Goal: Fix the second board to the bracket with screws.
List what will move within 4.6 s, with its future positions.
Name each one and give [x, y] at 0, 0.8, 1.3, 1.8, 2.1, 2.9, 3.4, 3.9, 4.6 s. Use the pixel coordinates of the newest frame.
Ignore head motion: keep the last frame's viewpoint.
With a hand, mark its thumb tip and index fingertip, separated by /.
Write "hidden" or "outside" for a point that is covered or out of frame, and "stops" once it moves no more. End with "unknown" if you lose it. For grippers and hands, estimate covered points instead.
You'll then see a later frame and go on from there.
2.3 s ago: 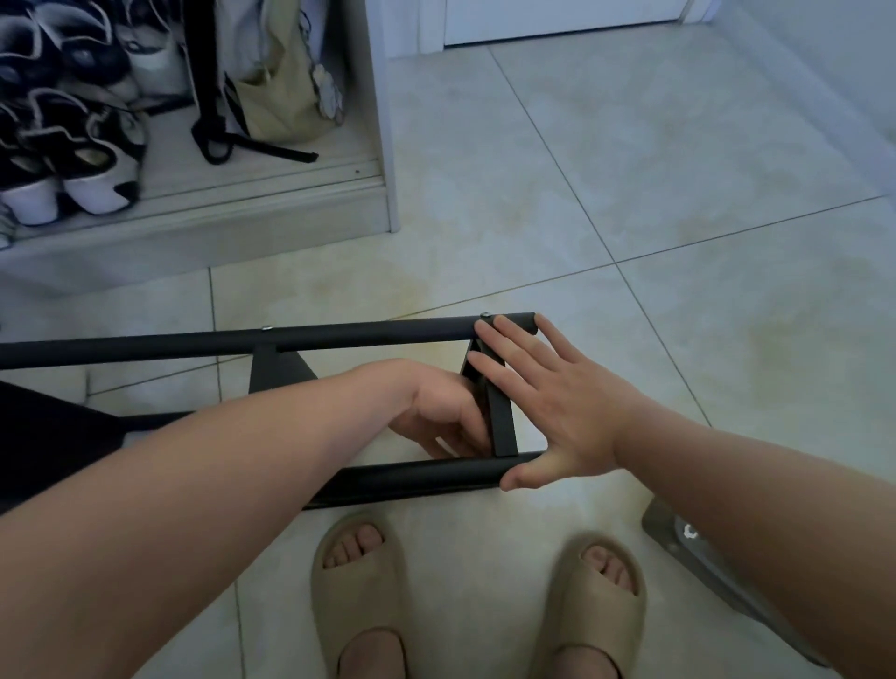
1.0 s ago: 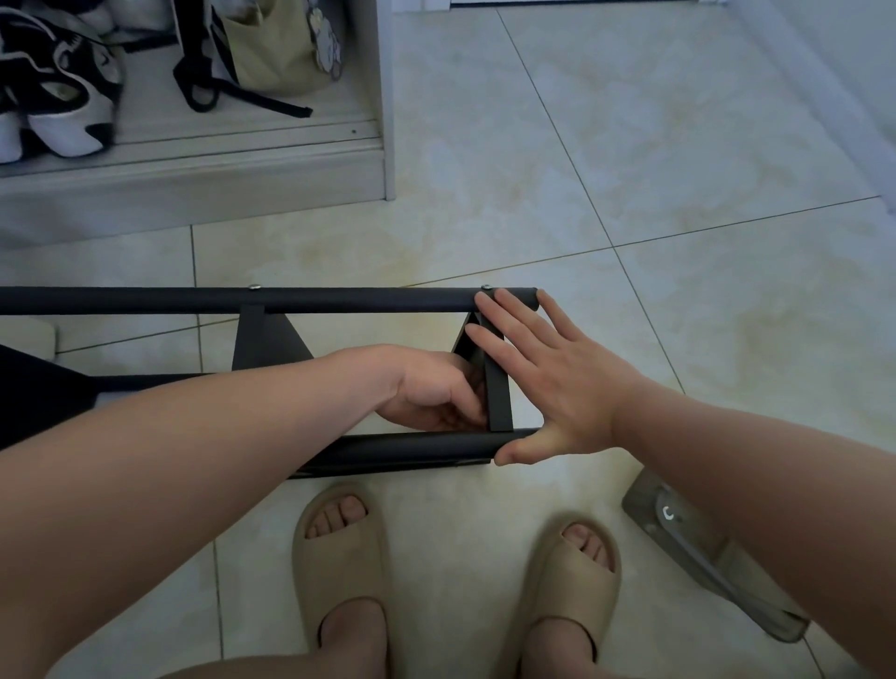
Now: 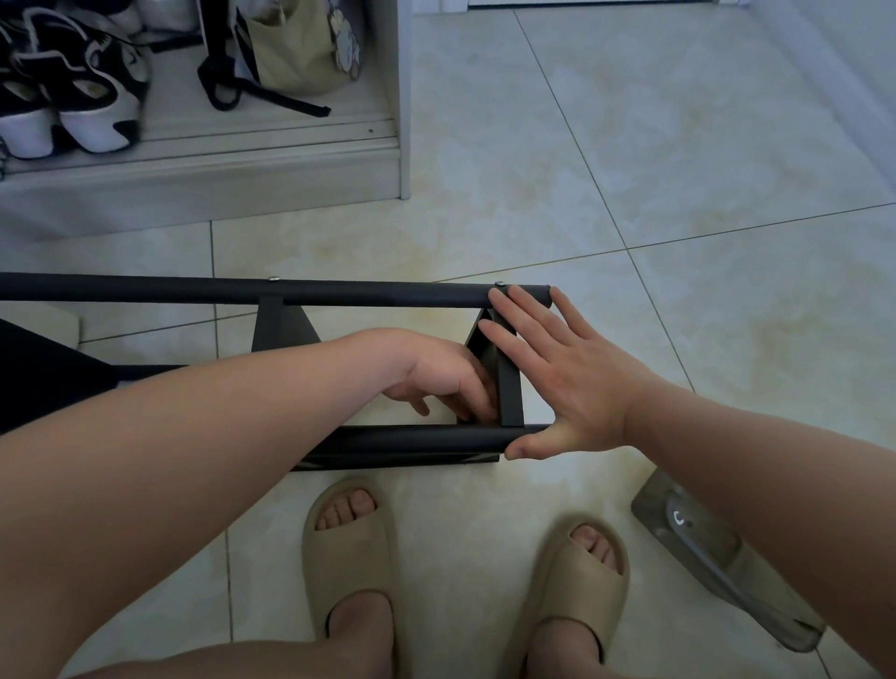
black three-tier shelf rack: [283, 339] [279, 343] [280, 344] [279, 341] [280, 341] [279, 347] [278, 342] [272, 315] [282, 322]
left hand: [488, 421]/[501, 415] [491, 418]/[504, 417] [492, 420]/[504, 423] [495, 417]/[506, 426] [485, 421]/[502, 420] [490, 415]/[506, 414] [481, 418]/[497, 415] [475, 365]/[495, 355] [690, 486]/[675, 375]
right hand: [496, 444]/[490, 319] [493, 444]/[488, 318] [492, 444]/[486, 318] [491, 444]/[485, 317] [490, 443]/[486, 316] [488, 442]/[485, 315] [487, 441]/[482, 315] [499, 391]/[474, 276] [779, 517]/[804, 412]

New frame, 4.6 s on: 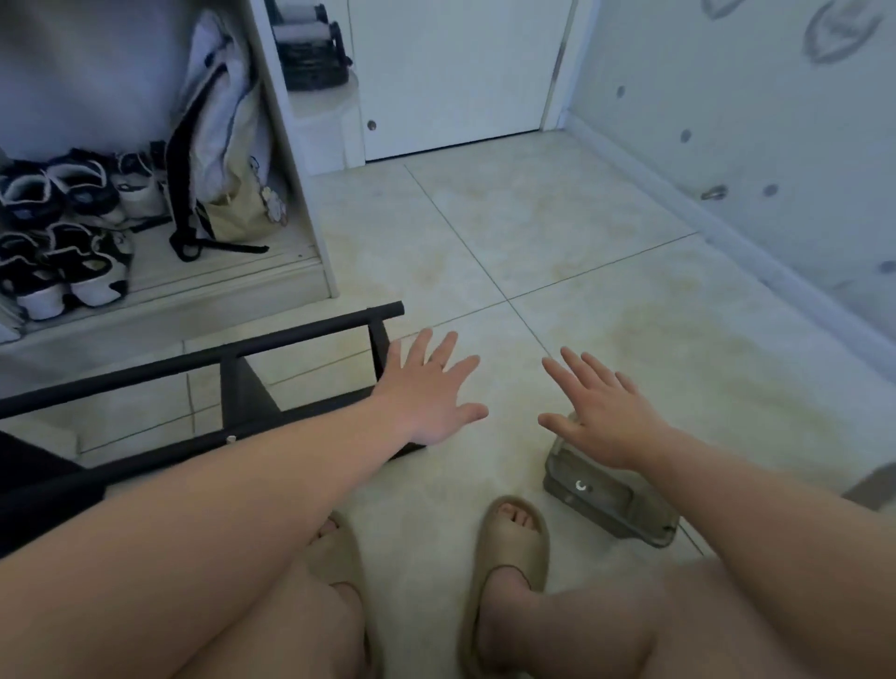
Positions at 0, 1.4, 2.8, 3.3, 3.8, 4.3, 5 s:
small silver wrench: [582, 487] [568, 482] [583, 391] [470, 360] [337, 325] [321, 307] [328, 353]
left hand: [485, 404]/[476, 351] [566, 448]/[562, 448] [484, 425]/[478, 428] [352, 398]/[359, 398] [324, 342]/[331, 326] [307, 300]/[312, 309] [318, 343]/[317, 357]
right hand: [540, 412]/[547, 355] [582, 484]/[581, 475] [582, 387]/[597, 383] [410, 345]/[398, 322] [349, 315]/[347, 315] [342, 308]/[343, 303] [404, 372]/[400, 350]

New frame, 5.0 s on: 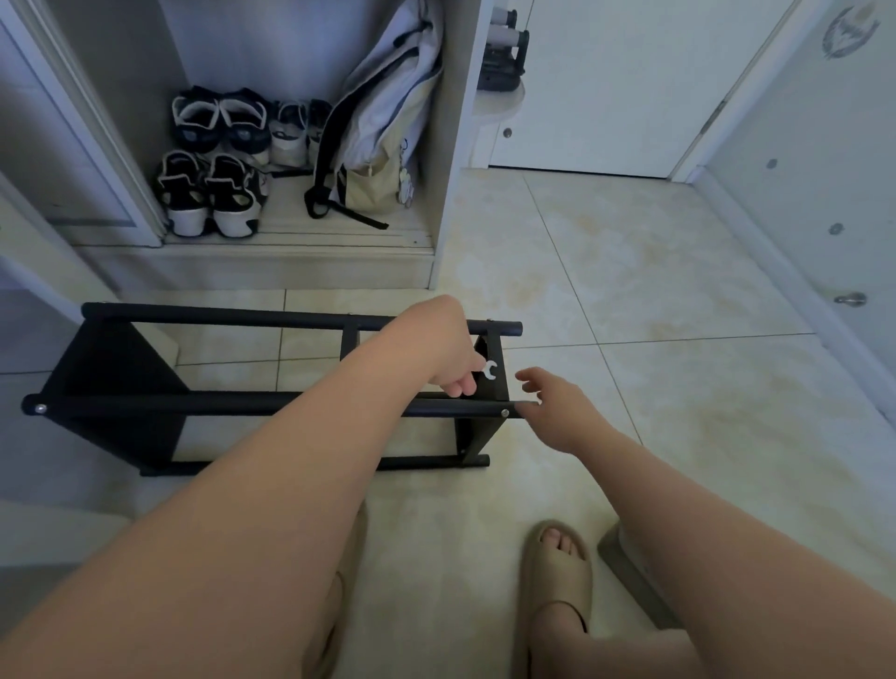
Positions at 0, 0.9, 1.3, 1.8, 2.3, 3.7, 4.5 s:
black three-tier shelf rack: [280, 402] [308, 445] [336, 472] [367, 425] stops
small silver wrench: [486, 370] [475, 472] [453, 523] [471, 502] [483, 526] [496, 512] [493, 517]
left hand: [479, 357]/[468, 369] [472, 460]/[447, 462] [445, 509]/[440, 510] [464, 487]/[459, 492] [483, 506]/[482, 508] [493, 501]/[494, 502] [489, 504]/[490, 508]
right hand: [520, 400]/[517, 375] [490, 540]/[509, 538] [478, 590]/[513, 542] [468, 586]/[495, 468] [469, 577]/[497, 472] [469, 576]/[500, 471] [468, 575]/[508, 466]

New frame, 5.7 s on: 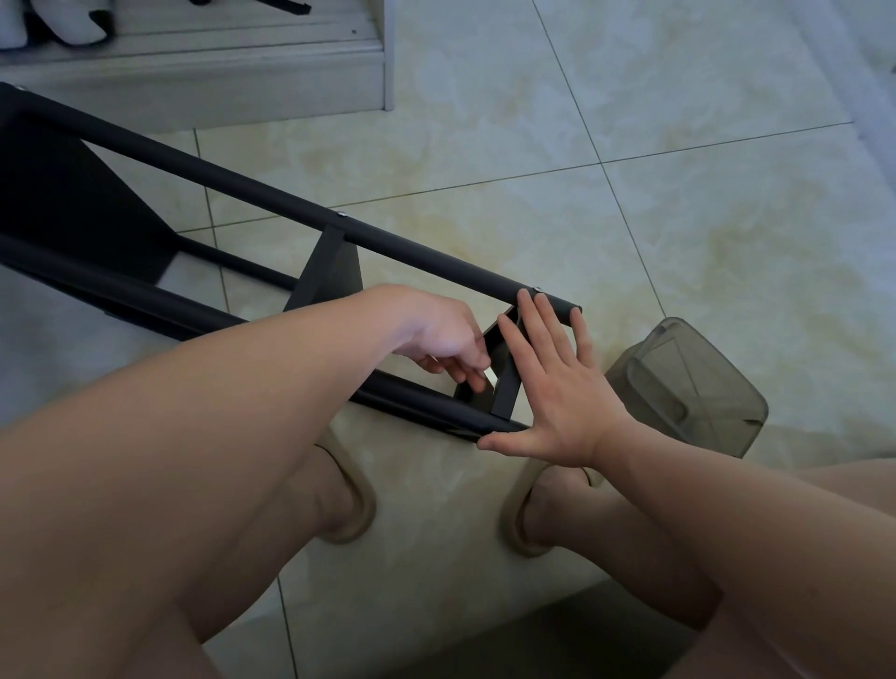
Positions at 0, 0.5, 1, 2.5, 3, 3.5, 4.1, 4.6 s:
left hand: [484, 361]/[483, 371] [469, 380]/[472, 386] [459, 375]/[459, 383] [497, 351]/[499, 353] [498, 349]/[498, 351] [495, 347]/[494, 351] [494, 350]/[493, 360] [479, 358]/[483, 365]
right hand: [472, 436]/[505, 315] [473, 436]/[505, 316] [473, 435]/[505, 315] [470, 439]/[512, 302] stops

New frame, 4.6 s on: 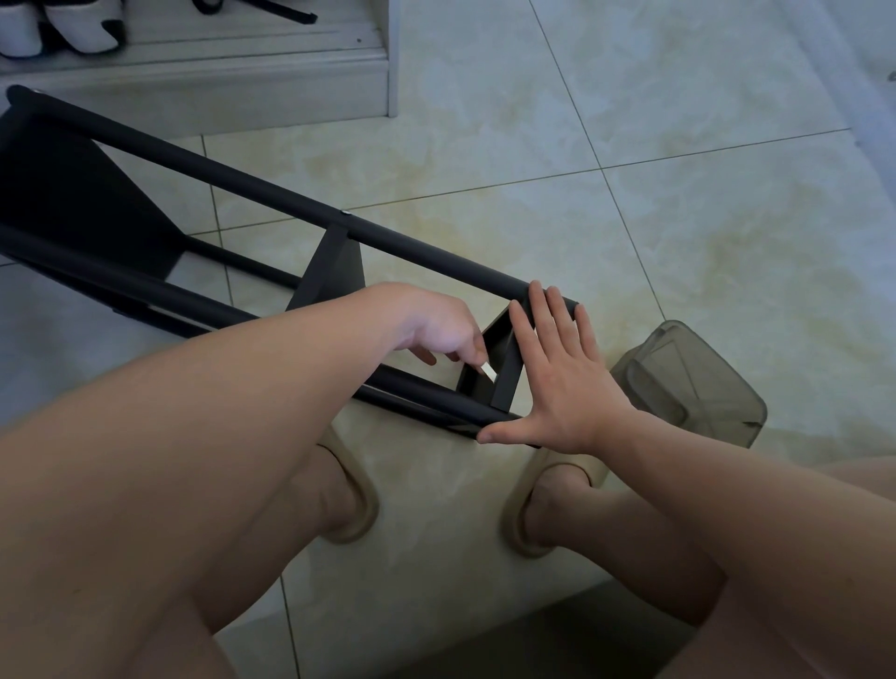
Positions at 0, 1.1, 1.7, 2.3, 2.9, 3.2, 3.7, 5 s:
small silver wrench: [489, 371] [465, 378] [489, 378] [491, 372] [494, 367] [497, 361] [492, 368] [481, 384]
left hand: [481, 359]/[485, 365] [452, 368]/[459, 373] [486, 365]/[488, 369] [497, 354]/[493, 352] [493, 353]/[495, 351] [494, 350]/[495, 349] [490, 354]/[494, 365] [459, 386]/[469, 391]

